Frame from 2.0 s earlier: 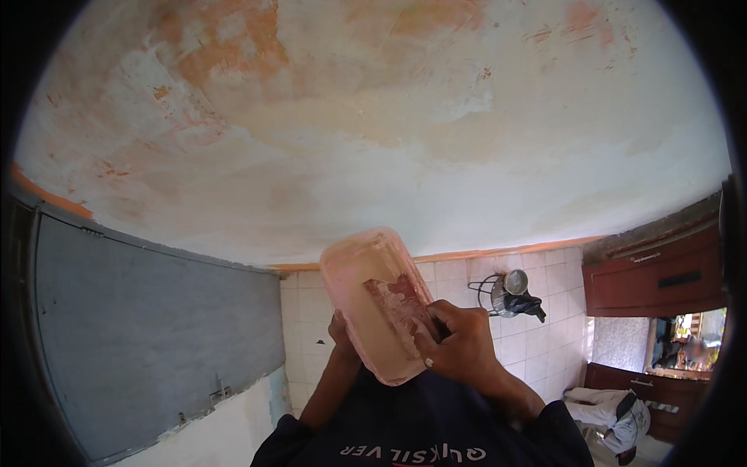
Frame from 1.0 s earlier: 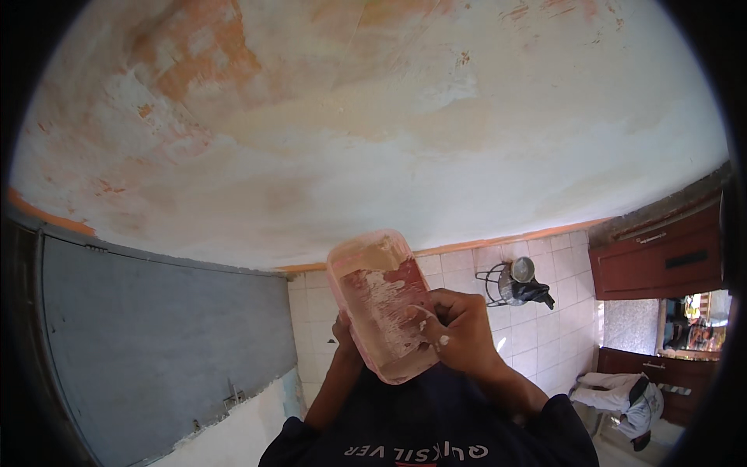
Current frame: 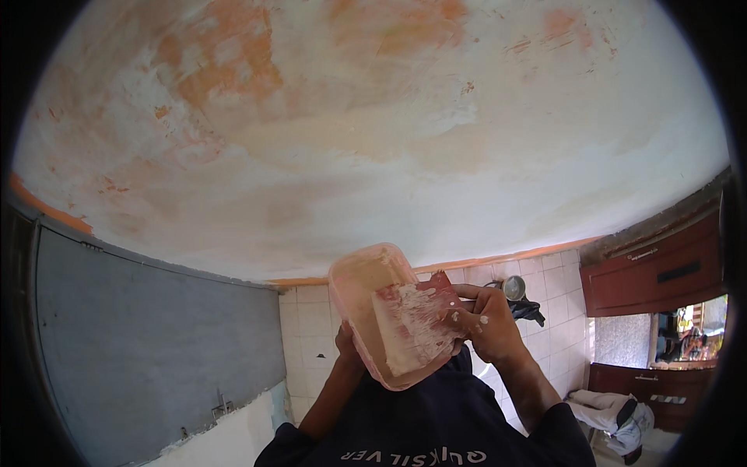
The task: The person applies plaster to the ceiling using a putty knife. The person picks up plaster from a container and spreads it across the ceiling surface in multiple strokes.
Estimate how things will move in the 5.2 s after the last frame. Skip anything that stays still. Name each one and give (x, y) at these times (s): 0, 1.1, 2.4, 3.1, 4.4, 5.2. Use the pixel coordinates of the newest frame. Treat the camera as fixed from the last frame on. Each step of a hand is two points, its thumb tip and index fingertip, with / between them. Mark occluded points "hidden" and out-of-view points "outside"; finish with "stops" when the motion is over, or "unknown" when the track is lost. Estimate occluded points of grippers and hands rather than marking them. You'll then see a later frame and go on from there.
pink plastic plaster container: (388, 315) (384, 299) (417, 220) (417, 218) (393, 219) (393, 216)
red putty knife: (418, 318) (433, 287) (465, 142) (473, 179) (400, 83) outside
left hand: (338, 320)/(367, 295) (348, 316)/(378, 282) (431, 254)/(416, 225) (432, 251)/(418, 225) (397, 250)/(387, 226) (396, 249)/(386, 224)
right hand: (447, 312)/(437, 295) (463, 300)/(459, 274) (497, 153)/(477, 152) (501, 191)/(482, 187) (483, 71)/(432, 77) outside

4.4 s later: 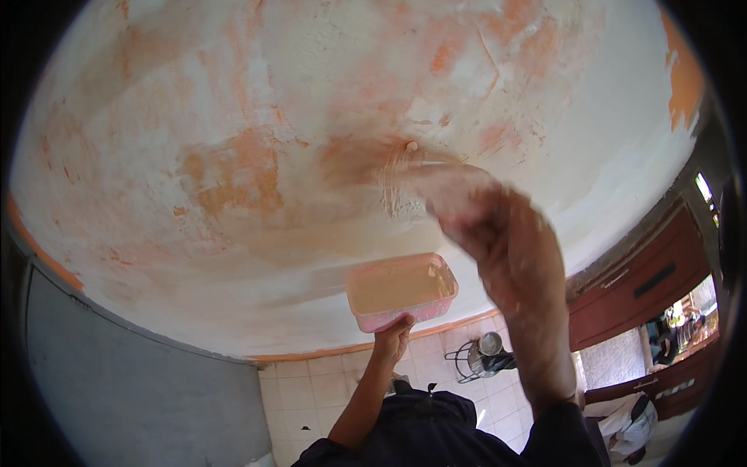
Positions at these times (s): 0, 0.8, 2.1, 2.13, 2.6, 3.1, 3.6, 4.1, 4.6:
red putty knife: (449, 195) (418, 115) (410, 185) (408, 183) (439, 248) (446, 198) (435, 147) (434, 211) (448, 240)
right hand: (503, 186)/(473, 193) (468, 69)/(433, 76) (450, 146)/(428, 157) (457, 142)/(433, 152) (463, 253)/(451, 253) (501, 205)/(466, 214) (498, 124)/(468, 136) (462, 215)/(444, 220) (475, 257)/(460, 251)

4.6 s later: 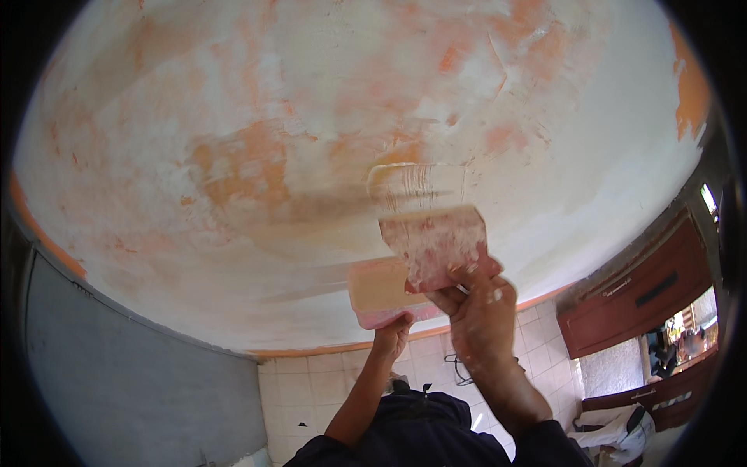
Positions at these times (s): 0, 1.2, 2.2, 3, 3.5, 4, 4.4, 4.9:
pink plastic plaster container: (398, 291) (410, 288) (412, 288) (413, 288) (397, 296) (384, 340) (383, 345) (376, 353)
red putty knife: (438, 248) (413, 158) (480, 150) (478, 158) (458, 266) (447, 313) (433, 322) (419, 326)
left hand: (407, 319)/(396, 299) (413, 317)/(402, 295) (418, 314)/(405, 297) (418, 313)/(406, 295) (402, 328)/(391, 305) (385, 364)/(385, 341) (375, 359)/(381, 345) (369, 368)/(380, 352)
right hand: (462, 265)/(450, 258) (474, 132)/(443, 136) (547, 178)/(507, 176) (538, 194)/(507, 194) (483, 293)/(472, 276) (482, 322)/(472, 321) (470, 331)/(459, 338) (454, 345)/(440, 345)

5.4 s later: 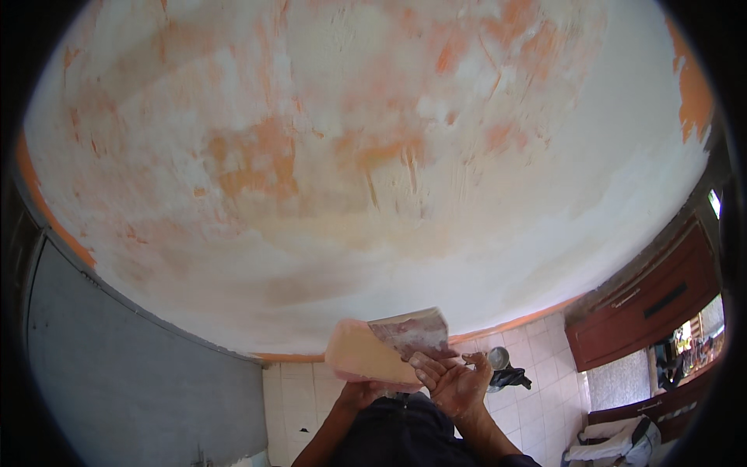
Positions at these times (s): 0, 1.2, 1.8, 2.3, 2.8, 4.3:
pink plastic plaster container: (375, 355) (361, 338) (342, 347) (315, 355) (325, 352) (308, 361)
red putty knife: (413, 336) (414, 210) (407, 208) (413, 286) (435, 290) (408, 291)
left hand: (366, 368)/(379, 355) (354, 352)/(359, 340) (331, 365)/(336, 357) (309, 375)/(312, 363) (312, 368)/(320, 364) (299, 381)/(304, 374)
right hand: (467, 353)/(434, 351) (412, 227)/(411, 226) (409, 232)/(407, 232) (419, 305)/(415, 297) (439, 305)/(432, 302) (410, 302)/(407, 299)

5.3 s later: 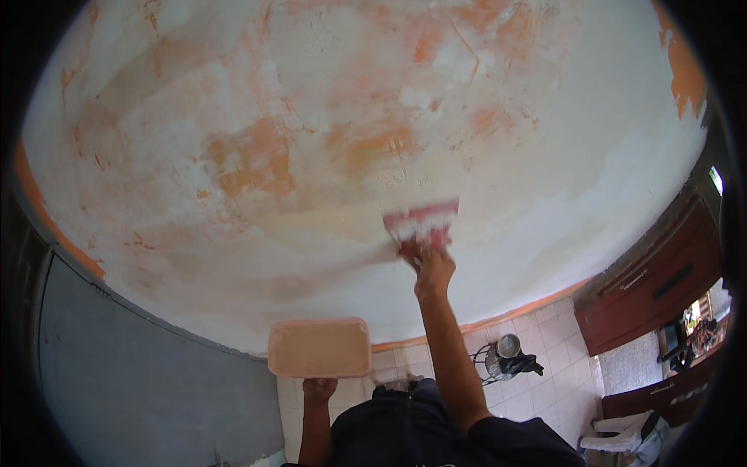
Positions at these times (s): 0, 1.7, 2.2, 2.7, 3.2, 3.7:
red putty knife: (423, 228) (402, 309) (415, 272) (410, 186) (413, 281) (412, 253)
left hand: (310, 370)/(316, 362) (308, 370)/(316, 356) (320, 364)/(321, 352) (311, 367)/(313, 354) (328, 367)/(325, 352) (334, 364)/(327, 355)
right hand: (423, 239)/(419, 237) (408, 316)/(407, 314) (414, 279)/(416, 276) (415, 216)/(414, 211) (420, 295)/(418, 290) (412, 265)/(412, 264)

